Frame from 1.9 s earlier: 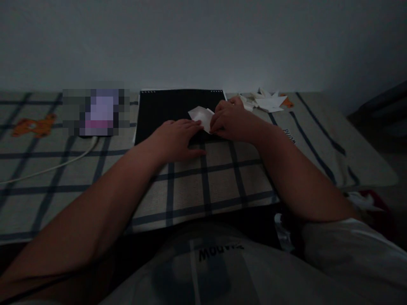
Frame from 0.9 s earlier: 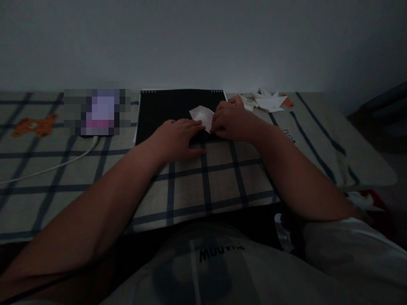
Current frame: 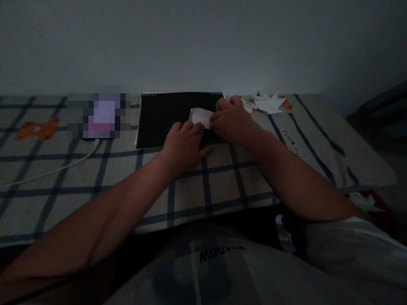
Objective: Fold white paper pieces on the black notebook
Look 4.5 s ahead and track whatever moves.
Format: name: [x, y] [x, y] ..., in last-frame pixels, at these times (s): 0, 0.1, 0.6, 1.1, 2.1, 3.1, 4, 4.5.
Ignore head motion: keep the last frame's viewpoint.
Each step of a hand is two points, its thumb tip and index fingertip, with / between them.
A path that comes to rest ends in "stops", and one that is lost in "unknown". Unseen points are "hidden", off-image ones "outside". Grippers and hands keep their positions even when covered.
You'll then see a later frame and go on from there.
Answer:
left hand: [213, 147]/[207, 130] [214, 147]/[209, 131] [214, 150]/[211, 133] [216, 151]/[209, 131] [214, 151]/[206, 136] [205, 146]/[205, 127] [198, 145]/[202, 127] [200, 146]/[203, 130]
right hand: [214, 125]/[211, 129] [214, 128]/[210, 129] [211, 129]/[210, 132] [210, 131]/[211, 130] [208, 118]/[205, 119] [207, 124]/[205, 127] [206, 128]/[204, 130] [204, 130]/[204, 130]

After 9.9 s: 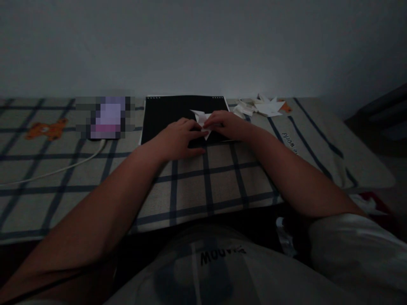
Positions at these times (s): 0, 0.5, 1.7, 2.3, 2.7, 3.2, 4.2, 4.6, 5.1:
white origami paper: [202, 121] [203, 121] [200, 131] [200, 128] stops
left hand: [204, 149]/[207, 134] [203, 149]/[207, 135] [191, 132]/[197, 132] [200, 142]/[201, 130] [199, 149]/[202, 125] [201, 150]/[202, 125] [196, 132]/[202, 130] [197, 138]/[203, 130] [202, 145]/[204, 141]
right hand: [209, 129]/[201, 130] [206, 132]/[202, 132] [207, 128]/[206, 128] [205, 125]/[209, 127] [204, 138]/[206, 138] [203, 142]/[211, 142] [203, 137]/[202, 137] [204, 136]/[199, 133] [206, 132]/[205, 136]

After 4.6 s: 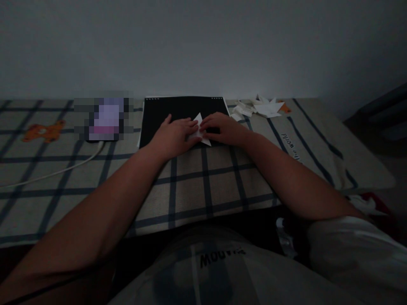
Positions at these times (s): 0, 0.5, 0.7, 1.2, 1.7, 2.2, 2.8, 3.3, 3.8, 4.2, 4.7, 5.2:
white origami paper: [200, 129] [202, 129] [201, 129] [201, 128] [202, 132] [202, 129] [187, 110] [203, 121] [208, 127] [206, 128] stops
left hand: [197, 139]/[203, 132] [201, 146]/[203, 142] [201, 148]/[202, 146] [198, 139]/[201, 140] [197, 145]/[201, 143] [198, 141]/[198, 143] [172, 97]/[175, 107] [185, 117]/[186, 119] [199, 138]/[203, 137] [201, 140]/[202, 135] [203, 142]/[202, 137] [202, 147]/[204, 140]
right hand: [203, 137]/[198, 135] [206, 133]/[205, 137] [206, 135]/[206, 137] [206, 148]/[202, 138] [209, 123]/[201, 117] [211, 116]/[209, 118] [213, 105]/[207, 120] [209, 115]/[211, 114] [210, 121]/[209, 119] [210, 126]/[207, 117] [208, 127]/[207, 128] [205, 138]/[204, 131]

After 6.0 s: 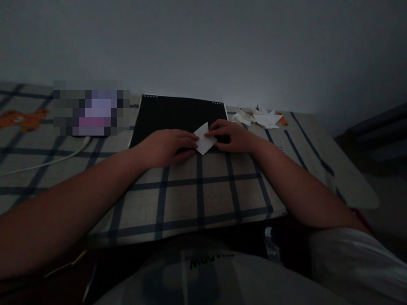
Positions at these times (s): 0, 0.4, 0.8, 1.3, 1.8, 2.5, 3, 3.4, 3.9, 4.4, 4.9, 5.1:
white origami paper: [204, 139] [203, 140] [204, 138] [209, 140] [211, 146] [214, 147] [214, 147] [217, 149] [217, 149] [217, 149] [207, 138] [207, 139]
left hand: [192, 152]/[197, 150] [192, 152]/[195, 150] [194, 156]/[202, 151] [195, 163]/[206, 154] [197, 163]/[204, 152] [199, 169]/[208, 151] [200, 172]/[209, 151] [199, 172]/[210, 154] [200, 172]/[210, 154] [202, 172]/[211, 155] [202, 168]/[206, 145] [202, 166]/[207, 144]
right hand: [215, 145]/[203, 140] [210, 144]/[202, 141] [214, 141]/[203, 139] [212, 139]/[205, 143] [215, 139]/[207, 144] [212, 133]/[207, 135] [210, 135]/[205, 139] [211, 135]/[207, 140] [211, 135]/[205, 140] [211, 133]/[203, 128] [207, 141]/[201, 141] [209, 140]/[203, 140]

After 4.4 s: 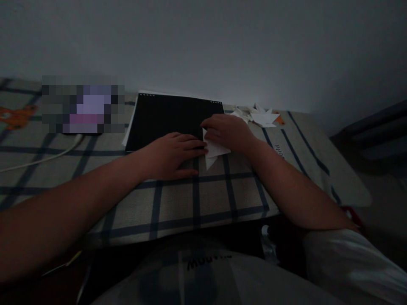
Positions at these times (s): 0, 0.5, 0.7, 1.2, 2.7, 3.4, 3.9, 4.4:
white origami paper: [214, 148] [203, 136] stops
left hand: [198, 171]/[208, 154] [199, 167]/[203, 144] [198, 165]/[203, 143] [196, 164]/[201, 140] stops
right hand: [208, 132]/[200, 127] [204, 140]/[198, 140] [206, 139]/[199, 138] [206, 139]/[196, 139] [206, 137]/[196, 132] [206, 138]/[197, 135] [207, 139]/[199, 139] [209, 136]/[200, 134]

